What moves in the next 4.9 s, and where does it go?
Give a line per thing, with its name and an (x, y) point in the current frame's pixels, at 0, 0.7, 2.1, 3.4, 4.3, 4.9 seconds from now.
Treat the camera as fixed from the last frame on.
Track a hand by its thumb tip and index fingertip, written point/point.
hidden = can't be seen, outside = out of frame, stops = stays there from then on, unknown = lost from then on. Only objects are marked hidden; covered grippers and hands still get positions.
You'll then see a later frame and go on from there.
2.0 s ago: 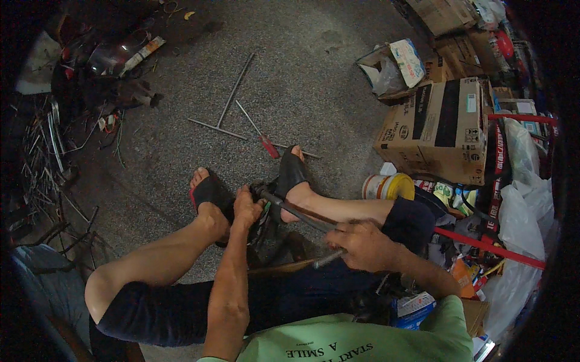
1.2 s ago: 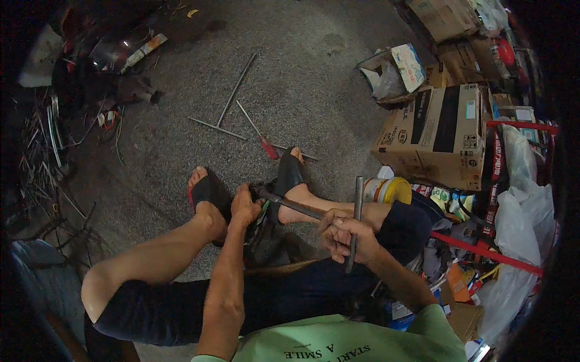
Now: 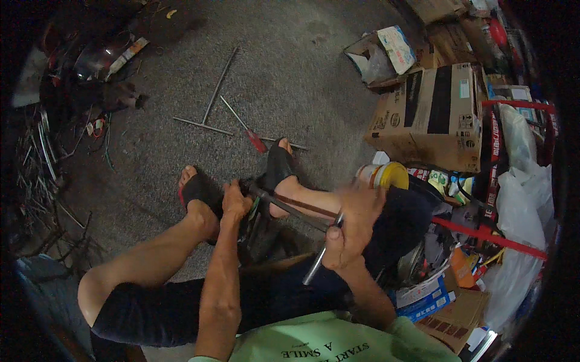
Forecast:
black and green bicycle saddle: (251, 211) (254, 211) (252, 213) (257, 202) (254, 193) (253, 189)
steel T-handle socket wrench: (304, 218) (295, 229) (299, 210) (301, 237) (310, 259) (331, 219)
left hand: (248, 196)/(237, 181) (252, 195)/(239, 179) (254, 196)/(240, 179) (258, 182)/(250, 181) (238, 188)/(242, 193) (257, 183)/(250, 188)
right hand: (332, 223)/(348, 194) (324, 265)/(312, 231) (321, 228)/(326, 217) (323, 272)/(324, 252) (313, 272)/(316, 259) (341, 231)/(339, 228)

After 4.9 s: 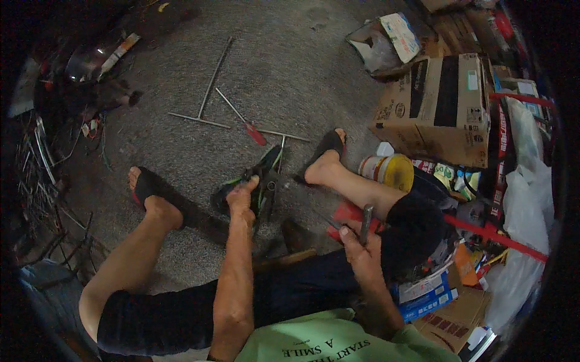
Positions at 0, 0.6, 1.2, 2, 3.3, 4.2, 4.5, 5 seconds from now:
black and green bicycle saddle: (251, 184) (219, 137) (250, 151) (215, 176) (231, 165) (228, 183) (222, 184) (223, 187)
steel T-handle socket wrench: (330, 221) (315, 225) (308, 236) (283, 199) (273, 195) stops
red-handled screwdriver: (243, 119) (243, 119) (243, 119) (243, 119) (252, 105) (288, 201) (284, 195) (277, 191)
left hand: (255, 177)/(248, 182) (199, 169)/(202, 153) (222, 178)/(232, 163) (216, 174)/(217, 172) (201, 165)/(211, 168) (222, 177)/(221, 183) (240, 188)/(230, 191) (246, 199)/(225, 187)
right hand: (342, 230)/(340, 225) (336, 238)/(333, 236) (320, 248)/(318, 243) (288, 193)/(289, 199) (274, 131)/(279, 135) (306, 187)/(301, 191) (293, 190)/(297, 199) (284, 191)/(291, 197)

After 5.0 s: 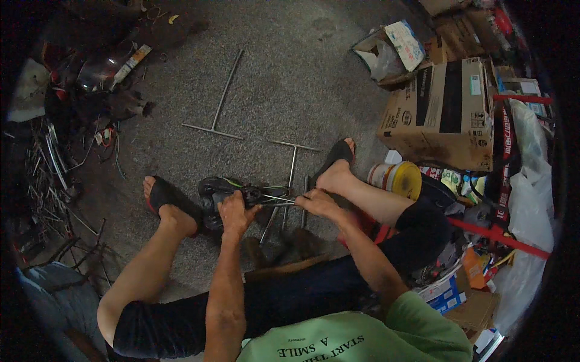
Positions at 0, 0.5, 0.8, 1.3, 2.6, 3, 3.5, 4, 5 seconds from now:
black and green bicycle saddle: (237, 195) (239, 193) (238, 194) (239, 193) (317, 177) (355, 194) (361, 206) (364, 220) (370, 248)
red-handled screwdriver: (292, 200) (296, 200) (297, 201) (316, 204) (404, 213) (436, 205) (459, 216) (463, 222) (426, 203)
left hand: (260, 207)/(240, 195) (254, 206)/(241, 196) (253, 204)/(240, 194) (252, 202)/(235, 195) (344, 257)/(331, 201) (359, 261)/(350, 220) (340, 241)/(318, 191) (338, 259)/(333, 197) (347, 295)/(352, 227)
right hand: (297, 200)/(303, 205) (297, 203)/(303, 205) (297, 203)/(304, 205) (304, 193)/(316, 192) (367, 194)/(308, 183) (386, 177)/(342, 166) (377, 197)/(373, 205) (378, 213)/(379, 229) (384, 182)/(346, 208)

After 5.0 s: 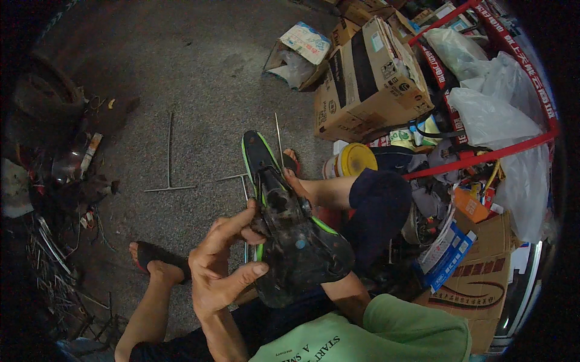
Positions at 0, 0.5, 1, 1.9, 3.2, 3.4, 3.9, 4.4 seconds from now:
black and green bicycle saddle: (288, 226) (281, 232) (279, 233) (274, 214) (260, 206) (256, 196) (273, 208) (281, 218)
red-handled screwdriver: (282, 161) (278, 168) (279, 169) (319, 156) (286, 156) (287, 155) (314, 127) (311, 124)
left hand: (275, 273)/(252, 212) (257, 241)/(235, 201) (254, 235)/(239, 204) (262, 230)/(240, 200) (257, 226)/(216, 200) (267, 233)/(223, 218) (296, 247)/(290, 254) (315, 251)/(322, 244)
right hand: (287, 167)/(256, 202) (277, 180)/(255, 185) (270, 200)/(259, 182) (281, 178)/(281, 200) (261, 198)/(255, 193) (272, 197)/(248, 179) (320, 213)/(261, 180) (329, 202)/(267, 183)

